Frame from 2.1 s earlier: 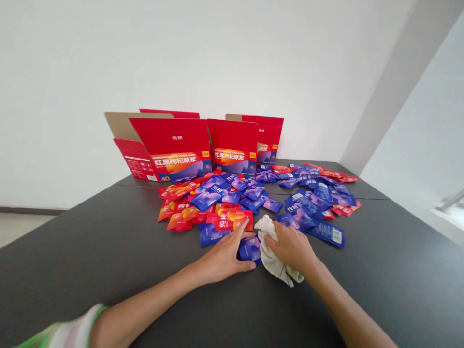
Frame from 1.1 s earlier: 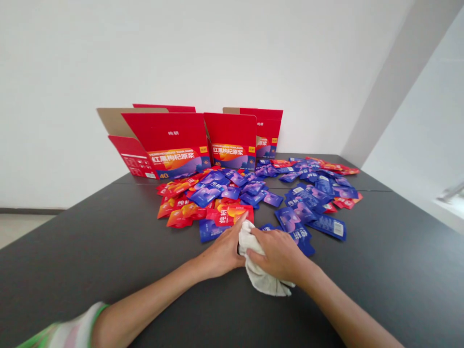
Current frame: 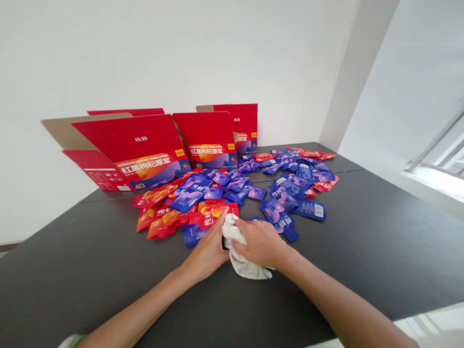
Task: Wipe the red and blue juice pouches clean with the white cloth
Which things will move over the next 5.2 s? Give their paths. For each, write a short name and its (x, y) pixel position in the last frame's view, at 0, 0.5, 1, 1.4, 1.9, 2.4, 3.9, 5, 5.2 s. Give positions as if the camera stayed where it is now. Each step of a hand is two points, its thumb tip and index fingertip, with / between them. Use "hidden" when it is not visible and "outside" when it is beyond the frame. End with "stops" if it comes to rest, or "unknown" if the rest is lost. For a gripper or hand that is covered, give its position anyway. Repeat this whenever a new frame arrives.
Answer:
white cloth: (243, 251) (272, 217) (269, 221) (266, 227) (271, 219) (257, 231) (245, 244) (247, 241) (237, 256)
blue juice pouch: (239, 235) (237, 225) (184, 195) (183, 200) stops
blue juice pouch: hidden hidden hidden (238, 182) (240, 180) (229, 249) (227, 244) stops
left hand: (241, 248)/(231, 208) (234, 241)/(233, 216) (184, 198)/(168, 184) (244, 191)/(241, 174) (245, 188)/(241, 173) (228, 263)/(231, 237) (230, 256)/(228, 237) stops
right hand: (239, 236)/(241, 223) (267, 203)/(271, 202) (263, 206)/(269, 206) (258, 212)/(264, 211) (264, 204)/(269, 205) (249, 217)/(255, 214) (237, 236)/(240, 223) (240, 235)/(243, 222) (233, 245)/(234, 229)

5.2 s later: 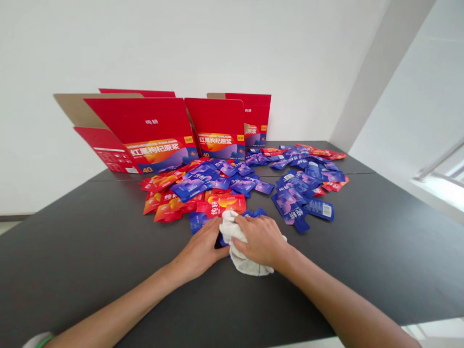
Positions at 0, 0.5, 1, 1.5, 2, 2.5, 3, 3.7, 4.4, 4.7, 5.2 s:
white cloth: (241, 246) (251, 233) (250, 232) (243, 236) (254, 224) (269, 216) (269, 216) (268, 217) (270, 213) (277, 207) (246, 245)
blue juice pouch: (233, 232) (234, 232) (233, 234) (232, 237) (237, 236) (235, 228) (186, 179) (182, 178) stops
blue juice pouch: hidden hidden hidden hidden hidden hidden hidden hidden (241, 164) (251, 229) (231, 241)
left hand: (235, 246)/(234, 226) (236, 245)/(235, 225) (238, 246)/(236, 226) (241, 249)/(238, 230) (241, 251)/(238, 231) (232, 237)/(231, 219) (180, 182)/(170, 170) (243, 170)/(241, 161) (247, 163)/(247, 159) (228, 236)/(248, 231) (235, 257)/(235, 229)
right hand: (239, 235)/(240, 220) (246, 224)/(249, 213) (244, 223)/(248, 212) (242, 223)/(245, 213) (248, 219)/(252, 210) (265, 202)/(271, 202) (264, 201)/(269, 201) (264, 202)/(268, 202) (266, 198)/(270, 199) (273, 191)/(277, 193) (239, 232)/(244, 224)

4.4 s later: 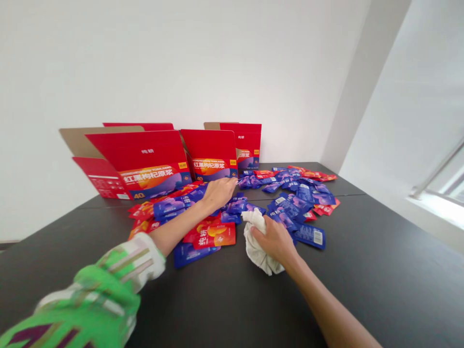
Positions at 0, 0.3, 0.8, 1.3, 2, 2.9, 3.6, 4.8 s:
white cloth: (260, 244) (266, 237) (231, 284) (230, 288) (259, 241) (245, 254) (250, 266) (221, 295)
blue juice pouch: (231, 191) (235, 264) (216, 280) (216, 281) (191, 215) (184, 203) stops
red juice pouch: (215, 235) (215, 235) (215, 235) (215, 235) (215, 235) (219, 270) (226, 277) (223, 274)
left hand: (237, 190)/(238, 185) (211, 274)/(233, 268) (218, 299)/(221, 264) (217, 298)/(215, 248) (189, 233)/(182, 203) (222, 286)/(222, 242) (229, 298)/(222, 241) (222, 301)/(218, 240)
right hand: (255, 227)/(261, 227) (262, 220)/(267, 220) (224, 269)/(230, 258) (225, 276)/(229, 259) (256, 228)/(261, 226) (240, 242)/(244, 239) (239, 263)/(242, 249) (215, 286)/(220, 267)

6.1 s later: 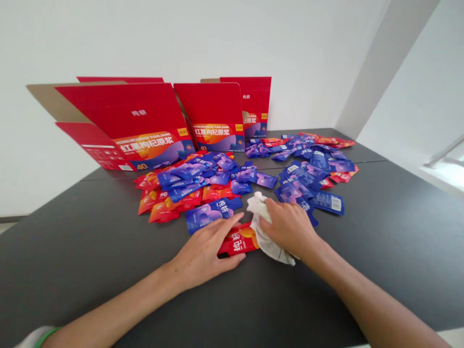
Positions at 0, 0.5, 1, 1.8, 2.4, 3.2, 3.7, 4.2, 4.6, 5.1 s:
white cloth: (265, 230) (234, 254) (263, 235) (247, 243) (271, 230) (270, 233) (269, 232) (269, 231) (274, 226) (276, 225)
red juice pouch: (240, 240) (230, 249) (239, 243) (233, 250) (176, 157) (165, 165) stops
red juice pouch: (219, 192) (219, 192) (219, 192) (219, 192) (219, 192) (219, 192) (222, 188) (223, 172) (217, 169) (231, 266)
left hand: (240, 253)/(242, 217) (220, 236)/(222, 242) (225, 232)/(227, 235) (222, 234)/(224, 235) (153, 160)/(156, 164) (222, 212)/(226, 194) (222, 196)/(226, 188) (220, 172)/(220, 173) (199, 176)/(206, 173) (215, 315)/(235, 267)
right hand: (258, 219)/(263, 212) (237, 242)/(240, 228) (249, 234)/(253, 221) (245, 240)/(248, 225) (266, 213)/(271, 208) (261, 217)/(267, 213) (261, 217)/(266, 211) (262, 217)/(265, 209) (265, 211)/(272, 207) (267, 209)/(274, 207)

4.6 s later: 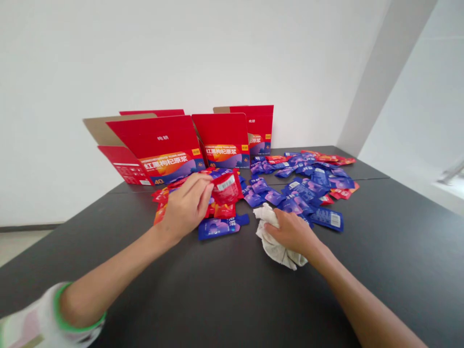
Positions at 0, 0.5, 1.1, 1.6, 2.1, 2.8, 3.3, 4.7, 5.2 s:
white cloth: (276, 240) (277, 238) (279, 237) (277, 238) (222, 300) (227, 292) (242, 277) (244, 267) (235, 269)
red juice pouch: (225, 187) (235, 272) (230, 277) (218, 281) (215, 285) (212, 291) (211, 292) (228, 280) (222, 269)
left hand: (211, 192)/(216, 190) (218, 321)/(238, 276) (221, 313)/(238, 256) (203, 310)/(216, 259) (218, 314)/(215, 275) (221, 309)/(215, 272) (204, 293)/(194, 306) (225, 283)/(216, 292) (229, 269)/(222, 271)
right hand: (268, 225)/(274, 222) (269, 223)/(276, 222) (270, 222)/(276, 220) (267, 224)/(274, 222) (221, 297)/(225, 274) (227, 285)/(227, 263) (233, 270)/(236, 252) (236, 267)/(238, 247) (237, 265)/(240, 246)

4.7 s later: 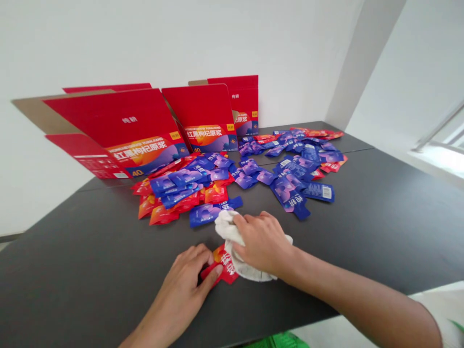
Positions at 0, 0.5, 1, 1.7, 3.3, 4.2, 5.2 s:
white cloth: (241, 248) (231, 251) (241, 237) (245, 245) (269, 222) (271, 209) (266, 202)
red juice pouch: (225, 263) (218, 253) (225, 245) (225, 246) (175, 188) (171, 178) (171, 178)
blue juice pouch: (212, 213) (212, 213) (212, 213) (212, 213) (212, 213) (219, 211) (231, 216)
left hand: (223, 265)/(215, 275) (225, 252)/(218, 255) (228, 245)/(221, 248) (228, 245)/(222, 247) (170, 184)/(171, 190) (212, 230)/(217, 202) (223, 209)/(223, 217)
right hand: (232, 249)/(233, 230) (233, 248)/(234, 229) (236, 234)/(240, 221) (241, 240)/(244, 225) (250, 213)/(250, 212) (256, 198)/(256, 200) (254, 189)/(253, 188)

